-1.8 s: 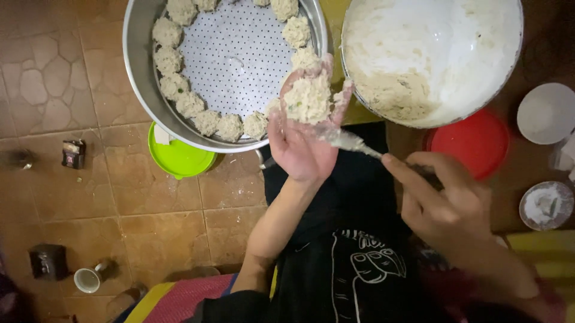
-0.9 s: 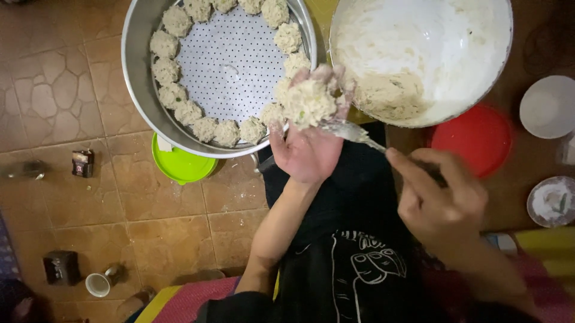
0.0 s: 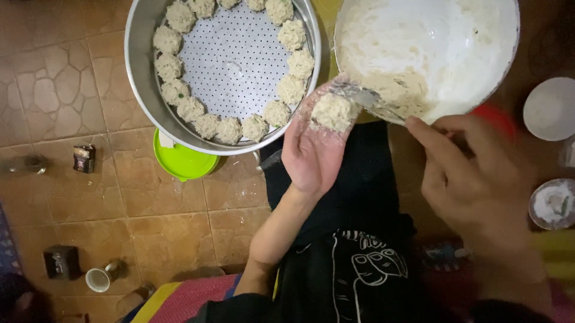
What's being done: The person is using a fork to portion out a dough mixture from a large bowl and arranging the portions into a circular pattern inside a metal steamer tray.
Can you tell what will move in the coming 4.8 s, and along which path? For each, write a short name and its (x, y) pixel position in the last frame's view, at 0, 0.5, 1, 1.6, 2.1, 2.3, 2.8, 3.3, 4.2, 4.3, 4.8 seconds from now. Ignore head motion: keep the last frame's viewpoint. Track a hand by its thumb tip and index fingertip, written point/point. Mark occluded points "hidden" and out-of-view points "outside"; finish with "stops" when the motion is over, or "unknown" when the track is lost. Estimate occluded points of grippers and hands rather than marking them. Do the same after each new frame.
metal fork: (392, 116) (403, 114) (410, 126) (404, 110) (394, 133) (384, 124) (394, 144) (411, 131) (378, 146) (369, 144) (356, 144)
dough ball: (333, 112) (338, 113) (341, 113) (342, 112) (341, 107) (339, 110) (322, 96) (330, 85) (309, 95) (312, 96) (319, 97)
left hand: (306, 112)/(333, 78) (310, 111)/(332, 73) (311, 113)/(338, 78) (307, 116)/(339, 79) (295, 113)/(317, 71) (295, 115)/(330, 75) (275, 111)/(312, 70) (279, 127)/(309, 79) (280, 129)/(280, 65) (281, 129)/(292, 64) (284, 137)/(301, 76)
right hand: (446, 146)/(417, 121) (466, 164)/(435, 128) (472, 167)/(439, 133) (457, 147)/(431, 119) (457, 172)/(414, 132) (441, 158)/(402, 123) (451, 170)/(418, 145) (455, 169)/(430, 144) (423, 178)/(395, 152) (412, 171)/(386, 150) (410, 170)/(370, 142)

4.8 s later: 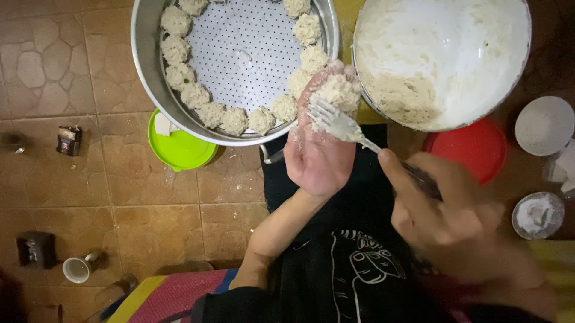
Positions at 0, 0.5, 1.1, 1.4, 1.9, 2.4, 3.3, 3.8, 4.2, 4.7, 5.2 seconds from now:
metal fork: (371, 145) (393, 128) (403, 125) (402, 136) (411, 154) (404, 146) (379, 157) (363, 162) (387, 158) (387, 142) (375, 135)
dough ball: (336, 96) (325, 103) (324, 100) (324, 100) (322, 98) (337, 96) (308, 107) (308, 108) (304, 109) (313, 112) (314, 112)
left hand: (298, 134)/(318, 73) (293, 125)/(314, 71) (295, 118)/(309, 64) (289, 114)/(312, 66) (278, 121)/(305, 64) (289, 118)/(312, 67) (277, 124)/(294, 84) (277, 125)/(293, 87) (274, 126)/(289, 83) (280, 130)/(294, 75) (281, 125)/(295, 74)
right hand: (423, 175)/(387, 144) (454, 173)/(416, 132) (457, 161)/(422, 134) (458, 163)/(418, 144) (456, 166)/(449, 162) (442, 176)/(422, 156) (420, 186)/(396, 161) (413, 185)/(379, 164) (429, 183)/(403, 163) (450, 167)/(406, 142) (427, 167)/(390, 143)

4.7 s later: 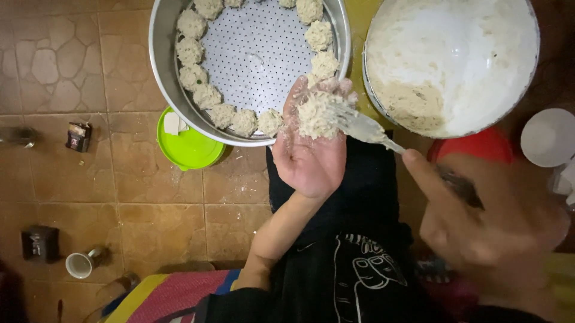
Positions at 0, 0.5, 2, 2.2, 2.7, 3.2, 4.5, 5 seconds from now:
metal fork: (395, 147) (383, 140) (384, 158) (381, 154) (376, 156) (374, 154) (371, 137) (383, 148)
dough ball: (321, 115) (321, 114) (307, 101) (306, 102) (307, 102) (304, 105) (303, 138) (304, 140)
left hand: (287, 131)/(303, 77) (288, 127)/(303, 76) (271, 110)/(287, 65) (270, 113)/(285, 63) (271, 119)/(286, 69) (273, 123)/(287, 73) (271, 131)/(307, 100) (272, 129)/(309, 105)
right hand: (459, 174)/(415, 148) (436, 173)/(399, 148) (433, 182)/(400, 160) (427, 178)/(397, 156) (422, 176)/(394, 155) (418, 174)/(388, 158) (428, 152)/(387, 134) (440, 182)/(402, 151)

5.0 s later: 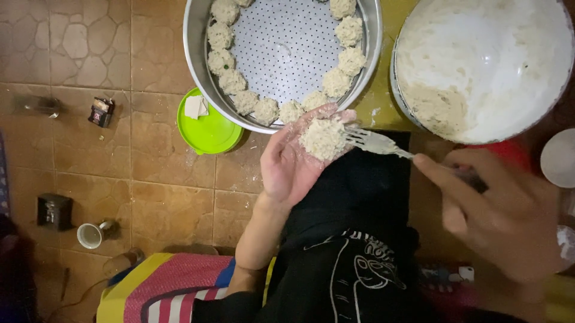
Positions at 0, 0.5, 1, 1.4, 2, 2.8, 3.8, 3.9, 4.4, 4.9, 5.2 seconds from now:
metal fork: (405, 154) (381, 154) (371, 167) (380, 155) (360, 159) (366, 156) (381, 155) (384, 155) (398, 142) (389, 145) (399, 147)
dough ball: (324, 139) (328, 136) (301, 116) (313, 118) (302, 111) (306, 104) (313, 111) (314, 113) (308, 119) (305, 120) (302, 114)
left hand: (293, 126)/(333, 105) (296, 125)/(336, 101) (259, 121)/(283, 79) (263, 138)/(297, 110) (269, 132)/(290, 82) (275, 125)/(285, 76) (278, 121)/(300, 79) (282, 120)/(304, 85) (278, 122)/(296, 81) (274, 121)/(302, 92) (272, 102)/(302, 87)
right hand: (462, 194)/(425, 159) (426, 173)/(388, 152) (420, 189)/(389, 167) (421, 179)/(397, 158) (397, 183)/(376, 159) (403, 183)/(382, 158) (419, 179)/(398, 157) (422, 179)/(400, 160) (438, 167)/(415, 150) (432, 166)/(405, 149) (438, 171)/(419, 151)

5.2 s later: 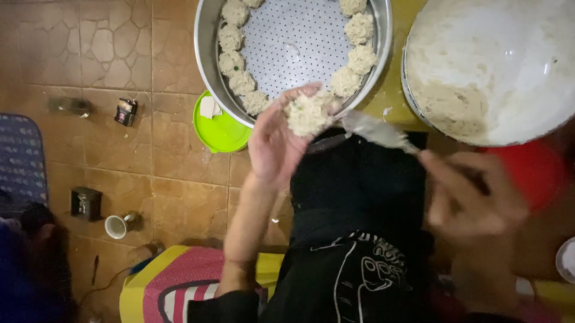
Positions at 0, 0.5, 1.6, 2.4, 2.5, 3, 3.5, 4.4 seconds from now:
metal fork: (410, 148) (493, 118) (489, 120) (480, 117) (479, 116) (478, 115) (473, 114) (423, 124)
dough ball: (309, 114) (303, 57) (315, 47) (323, 48) (323, 50) (321, 58) (321, 57) (299, 40)
left hand: (279, 103)/(309, 87) (309, 58)/(312, 54) (306, 14)/(308, 17) (310, 29)/(313, 20) (312, 30)/(315, 25) (301, 73)/(327, 24) (308, 75)/(330, 30) (311, 62)/(301, 20)
right hand: (451, 174)/(430, 153) (510, 152)/(513, 134) (506, 149)/(506, 133) (501, 146)/(498, 126) (499, 146)/(494, 125) (498, 146)/(493, 124) (492, 141)/(489, 122) (450, 149)/(444, 130)

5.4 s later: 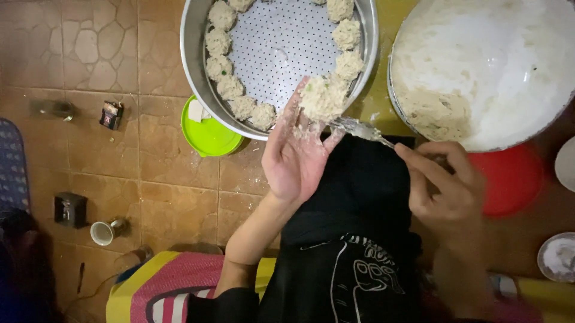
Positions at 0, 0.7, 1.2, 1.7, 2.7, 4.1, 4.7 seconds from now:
metal fork: (386, 143) (404, 147) (387, 135) (363, 128) (390, 146) (416, 107) (499, 68)
dough ball: (323, 99) (323, 110) (321, 117) (322, 122) (321, 108) (300, 105) (303, 56)
left hand: (290, 118)/(309, 77) (297, 115)/(318, 82) (297, 118)/(320, 90) (293, 122)/(318, 82) (281, 120)/(309, 91) (272, 94)/(302, 78) (303, 71)/(306, 52)
right hand: (416, 160)/(400, 146) (428, 166)/(422, 151) (429, 167)/(405, 142) (418, 145)/(378, 126) (444, 180)/(406, 152) (465, 140)/(448, 118) (521, 102)/(516, 88)

